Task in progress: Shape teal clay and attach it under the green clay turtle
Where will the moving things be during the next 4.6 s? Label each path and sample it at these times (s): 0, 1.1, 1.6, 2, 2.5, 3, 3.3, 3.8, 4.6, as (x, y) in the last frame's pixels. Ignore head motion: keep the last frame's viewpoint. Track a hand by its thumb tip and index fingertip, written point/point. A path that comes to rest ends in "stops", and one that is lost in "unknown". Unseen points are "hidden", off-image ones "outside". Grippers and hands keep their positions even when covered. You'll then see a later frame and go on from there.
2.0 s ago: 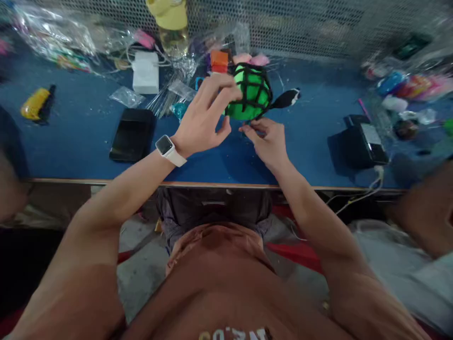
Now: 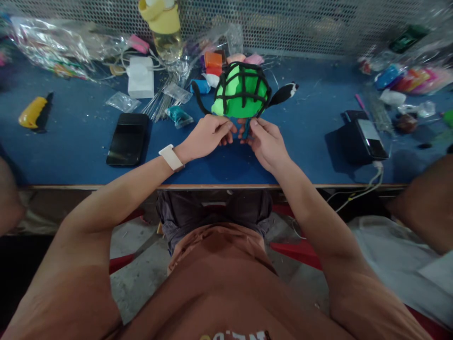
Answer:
left hand: (234, 124)/(234, 138) (233, 125)/(235, 139) (233, 126)/(234, 140) (234, 125)/(234, 140) (234, 126)/(236, 140) (235, 125)/(236, 139) (234, 130)/(238, 138) (238, 132)/(243, 134) (237, 133)/(241, 136)
right hand: (251, 117)/(242, 129) (249, 119)/(245, 124) (246, 122)/(248, 123) (249, 119)/(248, 123) (248, 120)/(247, 123) (245, 127)/(252, 127) (241, 129)/(249, 129) stops

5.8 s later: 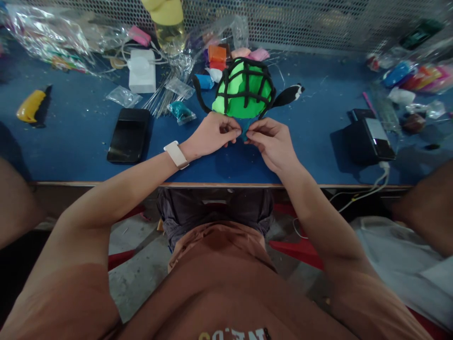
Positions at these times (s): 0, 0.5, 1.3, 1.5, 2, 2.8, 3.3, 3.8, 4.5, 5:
green and black clay turtle: (245, 89) (244, 89) (244, 88) (244, 88) (244, 89) (243, 90) (244, 92) (243, 90) (240, 95) (239, 96)
plastic bag of light green clay: hidden hidden hidden hidden hidden (314, 72) (314, 72) (314, 72) (315, 75) (116, 11)
left hand: (242, 132)/(242, 138) (242, 133)/(240, 139) (242, 138)/(240, 138) (241, 138)/(239, 138) (238, 135)/(240, 138) (243, 137)/(240, 139) (250, 140)/(236, 140) (249, 134)/(234, 141) (241, 132)/(239, 136) (241, 133)/(237, 139)
right hand: (243, 134)/(251, 130) (241, 138)/(248, 131) (242, 136)/(248, 129) (241, 139)/(248, 128) (237, 139)/(247, 130) (237, 136)/(246, 133) (247, 141)/(248, 140) (299, 92)/(315, 83) (330, 63)/(323, 62) outside

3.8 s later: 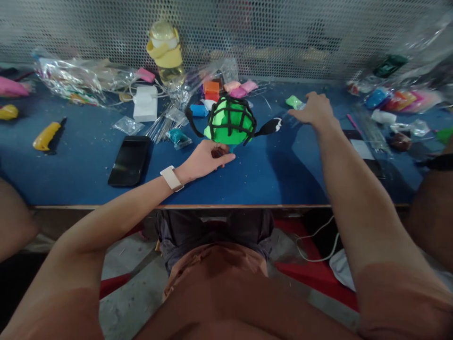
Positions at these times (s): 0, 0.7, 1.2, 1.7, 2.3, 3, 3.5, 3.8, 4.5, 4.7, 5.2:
plastic bag of light green clay: (295, 103) (296, 106) (127, 64) (74, 111) stops
left hand: (240, 158)/(227, 164) (233, 155)/(232, 159) (233, 156)/(230, 161) (234, 158)/(230, 158) (233, 159)/(231, 161) (230, 159)/(233, 157) (229, 160)/(232, 157) (226, 160)/(231, 158) (233, 160)/(232, 157) (234, 161)/(231, 157) (234, 164)/(231, 161)
right hand: (287, 116)/(300, 109) (308, 95)/(303, 94) (119, 18)/outside (219, 184)/(219, 186) (227, 161)/(234, 156) (229, 156)/(233, 156) (231, 157)/(236, 156) (231, 156)/(234, 156) (232, 154)/(235, 156) (232, 155)/(234, 157) (229, 159)/(231, 159)

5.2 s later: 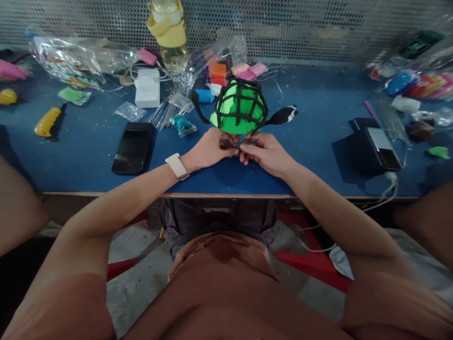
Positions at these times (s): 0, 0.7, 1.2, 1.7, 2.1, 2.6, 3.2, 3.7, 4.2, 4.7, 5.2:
small teal clay piece: (241, 143) (240, 142) (240, 142) (239, 143) (240, 141) (240, 143) (240, 142) (240, 142) (237, 147) (238, 150) (237, 152)
left hand: (241, 152)/(238, 150) (236, 149)/(238, 145) (236, 151)/(238, 147) (237, 149)/(236, 146) (239, 151)/(238, 149) (241, 150)/(237, 147) (245, 149)/(235, 150) (238, 145)/(235, 150) (224, 151)/(227, 147) (214, 145)/(213, 151) (226, 163)/(235, 159)
right hand: (237, 146)/(238, 147) (233, 155)/(240, 148) (233, 154)/(241, 148) (236, 149)/(238, 148) (234, 151)/(240, 148) (233, 159)/(241, 149) (233, 159)/(242, 146) (238, 155)/(245, 153) (238, 156)/(239, 154) (241, 156)/(239, 155) (242, 160)/(234, 156)

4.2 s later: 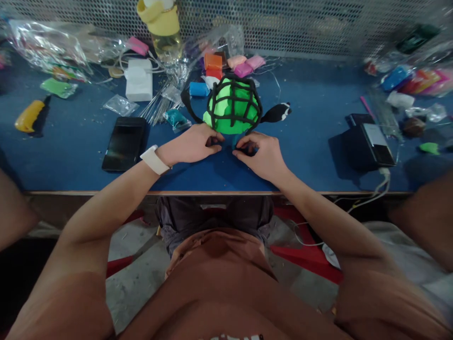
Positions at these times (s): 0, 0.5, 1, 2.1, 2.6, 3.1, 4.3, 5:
plastic bag of teal clay: (176, 119) (176, 119) (176, 119) (176, 119) (176, 119) (176, 119) (181, 125) (200, 171)
left hand: (221, 147)/(224, 143) (210, 141)/(210, 147) (223, 159)/(232, 156) (223, 158)/(236, 146) (224, 158)/(238, 144) (222, 159)/(238, 145) (174, 130)/(185, 118) (198, 177)/(199, 169)
right hand: (236, 152)/(237, 150) (238, 152)/(236, 151) (239, 157)/(231, 152) (236, 160)/(224, 155) stops

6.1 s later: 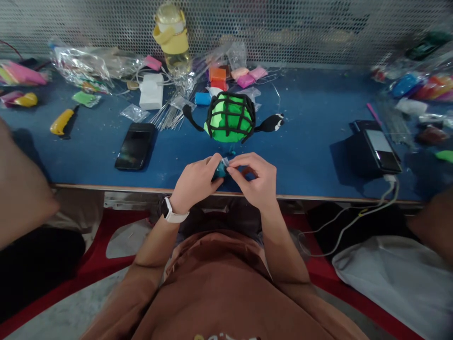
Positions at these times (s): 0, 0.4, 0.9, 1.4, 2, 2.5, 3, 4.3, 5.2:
right hand: (230, 165)/(229, 170) (228, 167)/(229, 168) (228, 167)/(229, 169) (229, 166)/(225, 166) (226, 166)/(226, 169) (226, 170)/(226, 172) (224, 174)/(223, 169) (221, 179)/(216, 165) (221, 178)/(216, 167)

